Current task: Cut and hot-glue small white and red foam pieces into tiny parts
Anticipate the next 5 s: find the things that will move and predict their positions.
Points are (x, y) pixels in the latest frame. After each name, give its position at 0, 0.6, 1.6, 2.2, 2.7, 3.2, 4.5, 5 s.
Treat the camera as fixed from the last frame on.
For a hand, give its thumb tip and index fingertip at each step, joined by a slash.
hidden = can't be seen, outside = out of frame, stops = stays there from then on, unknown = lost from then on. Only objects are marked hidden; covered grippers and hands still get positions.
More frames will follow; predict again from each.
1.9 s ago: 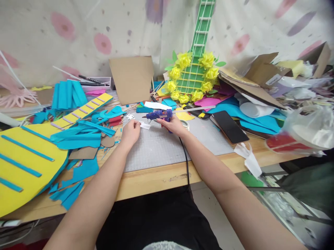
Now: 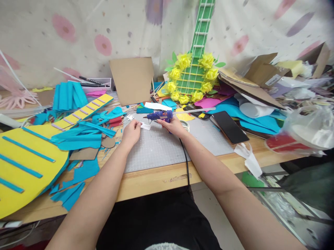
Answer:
blue hot glue gun: (162, 116) (173, 110) (193, 112) stops
left hand: (139, 124)/(141, 126) (137, 122)/(139, 124) (122, 118)/(126, 118) (137, 123)/(134, 124) (138, 122)/(136, 123) (135, 119)/(137, 119) (143, 127)/(146, 123) unknown
right hand: (157, 120)/(162, 125) (169, 114)/(172, 118) (185, 127)/(192, 128) (152, 125)/(151, 123) (148, 123)/(147, 118) (149, 121)/(150, 122) (148, 124)/(150, 124) (146, 124)/(148, 123)

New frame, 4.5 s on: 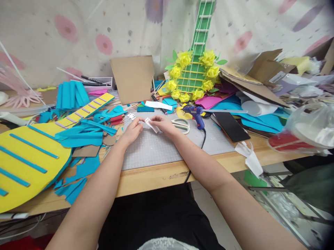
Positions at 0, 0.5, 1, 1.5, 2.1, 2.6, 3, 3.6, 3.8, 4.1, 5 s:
small white foam strip: (151, 125) (150, 124) (152, 125) (151, 127) (151, 128) (152, 128) (151, 129) (149, 127) (146, 122) (149, 121) (149, 119)

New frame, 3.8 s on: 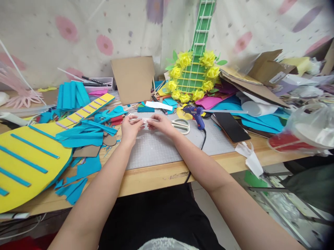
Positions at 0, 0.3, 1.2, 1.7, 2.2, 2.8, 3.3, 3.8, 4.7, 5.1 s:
left hand: (144, 121)/(138, 117) (142, 118)/(141, 118) (143, 121)/(132, 119) (146, 121)/(133, 120) (146, 119)/(135, 119) (144, 119)/(139, 116) (144, 120)/(131, 119) (146, 121)/(131, 120) (146, 120)/(139, 118) (146, 121)/(136, 119)
right hand: (146, 121)/(149, 122) (148, 120)/(152, 121) (150, 116)/(153, 119) (150, 117)/(154, 120) (143, 125)/(149, 116) (149, 114)/(152, 117) (148, 115)/(152, 118) (148, 116)/(151, 119) (146, 122)/(150, 115) (149, 117)/(153, 115)

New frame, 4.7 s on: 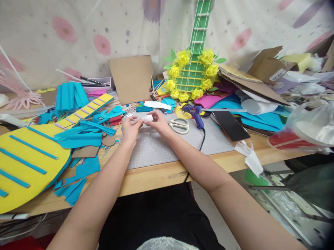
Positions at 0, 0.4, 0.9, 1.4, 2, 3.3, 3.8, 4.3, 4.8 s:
small white foam strip: (147, 119) (147, 120) (146, 121) (145, 121) (145, 120) (144, 121) (145, 121) (140, 119) (145, 122)
left hand: (144, 120)/(137, 117) (145, 120)/(134, 119) (145, 120)/(132, 120) (145, 119)/(132, 120) (145, 119)/(138, 118) (145, 120)/(132, 119) (144, 119)/(134, 118) (138, 118)/(129, 119) (142, 119)/(134, 119)
right hand: (144, 121)/(149, 115) (147, 117)/(151, 115) (146, 118)/(150, 114) (143, 124)/(148, 113) (145, 119)/(150, 113) (143, 124)/(148, 114) (144, 122)/(149, 114) (166, 125)/(169, 123) (144, 121)/(148, 117)

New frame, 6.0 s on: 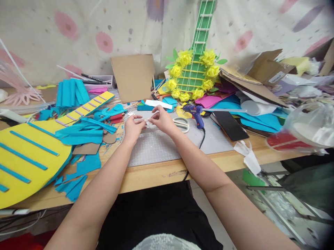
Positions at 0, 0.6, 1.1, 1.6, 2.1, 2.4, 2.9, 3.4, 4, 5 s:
blue hot glue gun: (195, 110) (195, 110) (195, 110) (195, 110) (195, 110) (195, 110) (195, 110) (193, 98) (157, 117) (157, 115)
small white foam strip: (147, 122) (146, 121) (146, 121) (145, 120) (145, 119) (141, 118) stops
left hand: (148, 120)/(142, 117) (147, 120)/(137, 117) (146, 119)/(134, 118) (146, 118)/(134, 118) (143, 118)/(134, 118) (139, 117)/(129, 117) (136, 116)/(126, 117) (137, 117)/(126, 117) (136, 116)/(126, 117) (138, 118)/(129, 117)
right hand: (149, 120)/(152, 114) (147, 119)/(152, 113) (148, 119)/(152, 113) (145, 122)/(150, 114) (146, 122)/(152, 114) (175, 126)/(178, 125) (190, 118)/(194, 118) (185, 103)/(187, 107) (153, 123)/(154, 120) (153, 121)/(154, 119)

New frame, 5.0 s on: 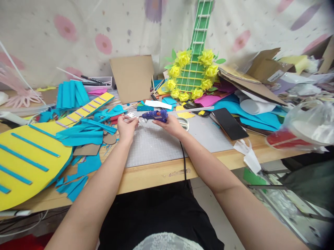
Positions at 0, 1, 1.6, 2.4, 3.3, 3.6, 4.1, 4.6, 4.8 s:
blue hot glue gun: (157, 115) (160, 115) (184, 105) (188, 110) stops
small white foam strip: (139, 119) (136, 117) (135, 116) (136, 117) (147, 122) stops
left hand: (138, 118)/(129, 117) (134, 116)/(126, 117) (133, 116)/(124, 118) (135, 116)/(125, 119) (147, 119)/(134, 120) (147, 119)/(134, 120) (148, 117)/(135, 118) stops
right hand: (153, 121)/(154, 119) (157, 120)/(158, 116) (178, 110)/(180, 110) (187, 121)/(195, 117) (147, 124)/(152, 116) stops

